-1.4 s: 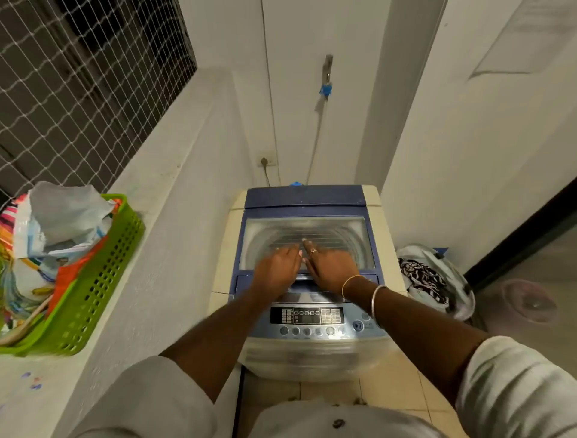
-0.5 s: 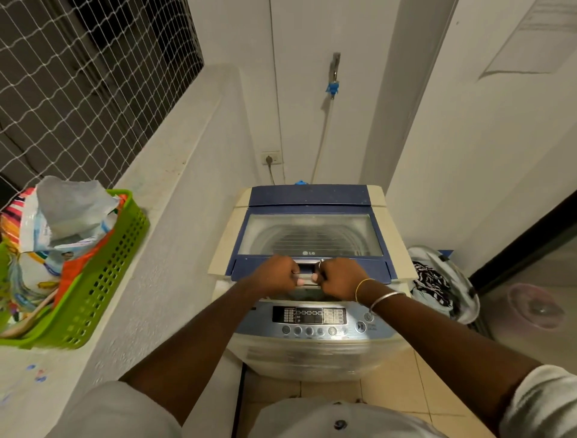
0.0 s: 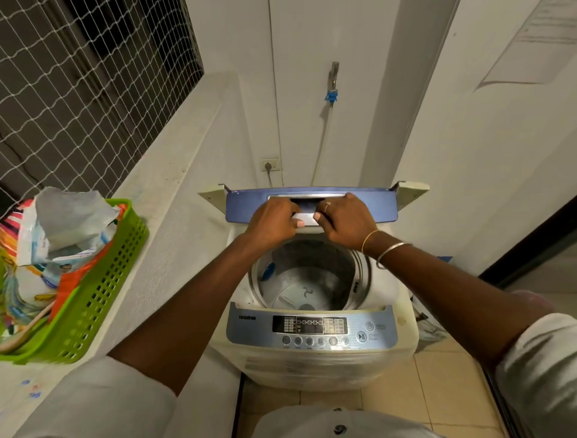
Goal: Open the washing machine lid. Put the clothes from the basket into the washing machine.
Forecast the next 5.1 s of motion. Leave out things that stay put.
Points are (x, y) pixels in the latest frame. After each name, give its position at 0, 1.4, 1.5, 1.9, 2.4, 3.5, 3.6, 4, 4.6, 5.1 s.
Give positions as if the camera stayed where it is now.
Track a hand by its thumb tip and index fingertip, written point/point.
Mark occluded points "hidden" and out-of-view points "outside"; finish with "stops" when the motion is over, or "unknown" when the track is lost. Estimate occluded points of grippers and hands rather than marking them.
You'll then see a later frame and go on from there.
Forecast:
blue and cream washing machine lid: (311, 200) (310, 181) (311, 181) (306, 185) stops
left hand: (300, 223)/(298, 214) (290, 190)/(300, 166) (291, 192)/(301, 168) (289, 197)/(292, 172) (301, 238)/(295, 219) (340, 283)/(326, 258) (349, 281)/(336, 257) (420, 275)/(411, 249) (484, 261)/(474, 244) (474, 254)/(464, 243)
right hand: (316, 212)/(322, 219) (324, 179)/(322, 172) (324, 182)/(319, 171) (324, 203)/(318, 176) (324, 238)/(330, 211) (355, 295)/(362, 259) (361, 292)/(369, 257) (424, 281)/(439, 252) (505, 273)/(513, 250) (498, 260)/(502, 242)

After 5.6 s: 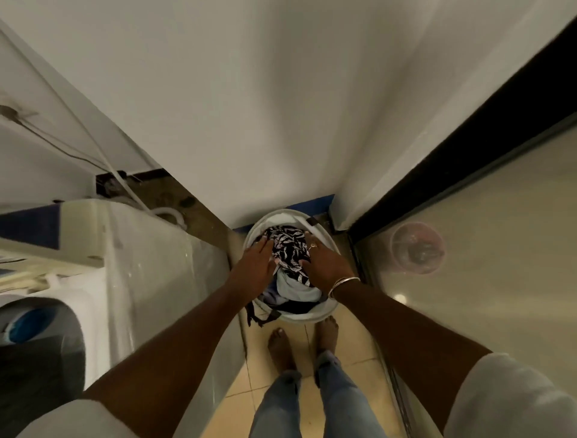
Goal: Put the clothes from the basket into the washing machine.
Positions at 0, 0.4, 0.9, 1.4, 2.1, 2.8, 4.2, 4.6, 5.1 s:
black and white patterned garment: (288, 249) (287, 249) (293, 256) (292, 239) (78, 303) (111, 349) (95, 345) stops
left hand: (274, 258)/(270, 239) (280, 255)/(276, 234) (292, 262)/(283, 227) (297, 251)/(280, 225) outside (56, 406)/(43, 362) outside (182, 261)/(183, 251) (276, 265)/(274, 251)
right hand: (302, 258)/(309, 230) (290, 255)/(300, 230) (299, 242)/(301, 240) (293, 231)/(293, 219) outside (22, 359)/(16, 330) outside (207, 264)/(207, 267) (294, 262)/(301, 256)

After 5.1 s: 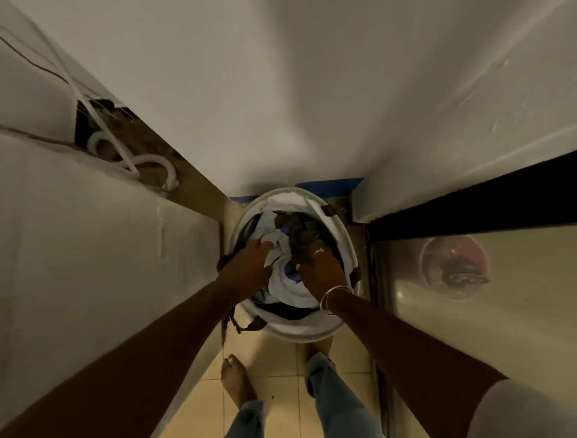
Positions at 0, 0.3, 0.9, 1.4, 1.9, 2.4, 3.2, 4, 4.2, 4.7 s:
dark gray-green garment: (302, 233) (313, 242) (308, 249) (134, 267) hidden outside stops
light gray and blue shirt: (284, 275) (284, 275) (284, 275) (284, 275) (284, 275) (284, 275) (284, 275) (286, 255) (287, 250) (176, 238)
left hand: (273, 264)/(273, 243) (303, 264)/(307, 226) (313, 267)/(302, 239) outside unknown
right hand: (297, 262)/(308, 254) (301, 256)/(314, 243) (308, 254)/(305, 253) outside unknown

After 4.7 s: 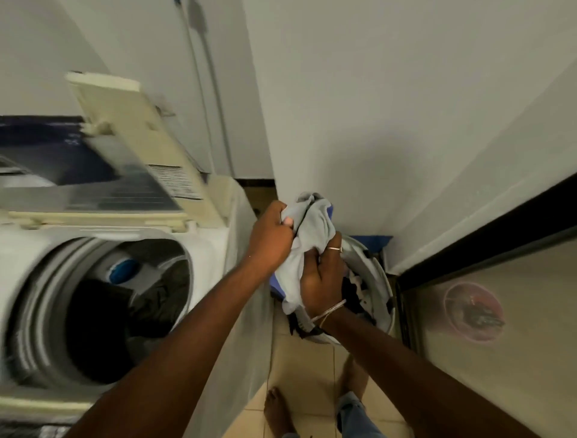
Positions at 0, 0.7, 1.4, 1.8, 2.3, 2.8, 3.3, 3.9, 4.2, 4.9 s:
light gray and blue shirt: (305, 239) outside (147, 313) stops
blue plaid shirt: (328, 283) (328, 283) (328, 283) (328, 283) (328, 283) (322, 280) (320, 285) (341, 254) (297, 237) outside
left hand: (288, 215)/(289, 218) outside (114, 282)/(119, 279) (266, 239)/(268, 238) (329, 256)/(330, 258) (331, 300)/(307, 276) (313, 295)/(312, 292) (327, 258)/(330, 258) (274, 230)/(267, 214) outside
right hand: (312, 244)/(317, 223) outside (131, 277)/(130, 267) (275, 242)/(272, 247) (336, 256)/(334, 260) (320, 280)/(326, 260) (331, 277)/(331, 276) (358, 241)/(350, 236) (320, 205)/(312, 202) (33, 369)/(63, 235)

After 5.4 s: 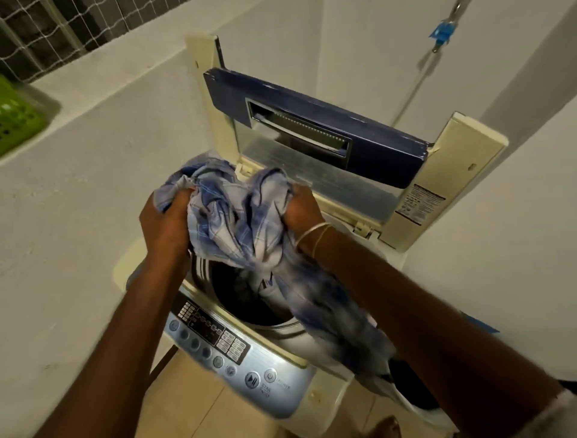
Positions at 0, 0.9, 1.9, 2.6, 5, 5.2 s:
blue plaid shirt: (243, 221) (297, 292) stops
olive printed garment: hidden hidden hidden (425, 334) (338, 268) (273, 255)
cream cloth: (454, 344) (454, 344) (454, 344) (454, 344) (434, 255) (346, 245)
left hand: (190, 189)/(192, 190) (293, 251)/(294, 255) (482, 304)/(480, 308) (417, 352)/(412, 344) unknown
right hand: (277, 196)/(274, 197) (312, 250)/(316, 238) (482, 312)/(474, 320) (429, 358)/(430, 354) (403, 282)/(443, 244) (340, 268)/(360, 231)

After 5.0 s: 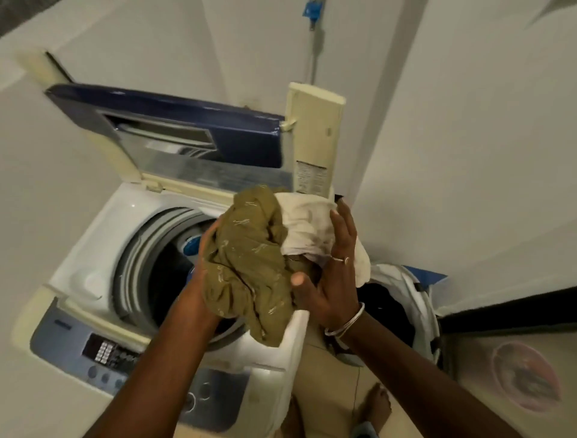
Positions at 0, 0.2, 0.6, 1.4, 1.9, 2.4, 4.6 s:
olive printed garment: (250, 262) (191, 266) (200, 283) (226, 291) (226, 291) (226, 291) hidden
cream cloth: (308, 226) (248, 237) (204, 238) (162, 212) (196, 278) (222, 264) hidden
black garment: (386, 314) (386, 314) (386, 314) (386, 314) (386, 314) (386, 314) (391, 299)
right hand: (288, 259)/(329, 212) (251, 261)/(263, 219) (200, 212)/(196, 204) (191, 212)/(202, 189) (218, 275)/(228, 247) (310, 243)/(313, 243) (431, 306)/(428, 310)

